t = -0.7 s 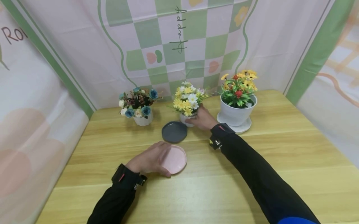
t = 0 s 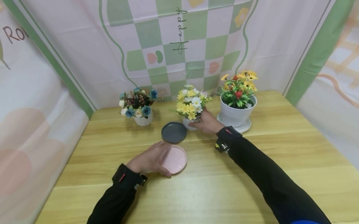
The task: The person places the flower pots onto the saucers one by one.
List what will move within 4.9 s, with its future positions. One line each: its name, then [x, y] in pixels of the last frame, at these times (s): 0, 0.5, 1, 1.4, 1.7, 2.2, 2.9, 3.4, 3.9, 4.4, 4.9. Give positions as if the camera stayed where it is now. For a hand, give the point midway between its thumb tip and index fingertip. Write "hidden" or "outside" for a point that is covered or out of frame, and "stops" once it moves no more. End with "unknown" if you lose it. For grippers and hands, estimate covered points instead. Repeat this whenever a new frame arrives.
small pot of yellow and white daisies: [191, 108] [194, 111] [198, 115] [201, 118] [203, 120] [209, 124] [216, 131] [222, 137] [223, 142] [216, 146] [207, 142]
right hand: [197, 114] [200, 117] [204, 122] [206, 126] [208, 128] [213, 134] [220, 140] [225, 146] [227, 153] [219, 159] [211, 155]

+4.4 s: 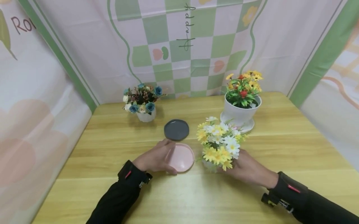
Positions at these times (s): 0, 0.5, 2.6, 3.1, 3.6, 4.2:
small pot of yellow and white daisies: [219, 144] [211, 141] [178, 142] [183, 143] [192, 143] [209, 142]
pink saucer: [180, 157] [180, 157] [179, 166] hidden hidden hidden
left hand: [185, 157] [185, 156] [188, 157] [194, 154] [205, 155] [217, 154]
right hand: [222, 157] [215, 154] [180, 156] [187, 156] [199, 156] [215, 153]

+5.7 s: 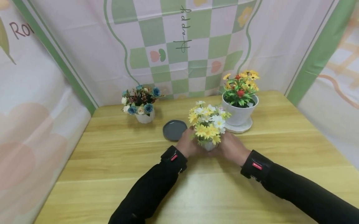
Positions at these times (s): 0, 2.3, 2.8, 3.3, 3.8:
small pot of yellow and white daisies: [208, 126] [200, 102] [199, 100] stops
left hand: [214, 141] [200, 113] unknown
right hand: [215, 140] [212, 119] [213, 116] [210, 116] [203, 122]

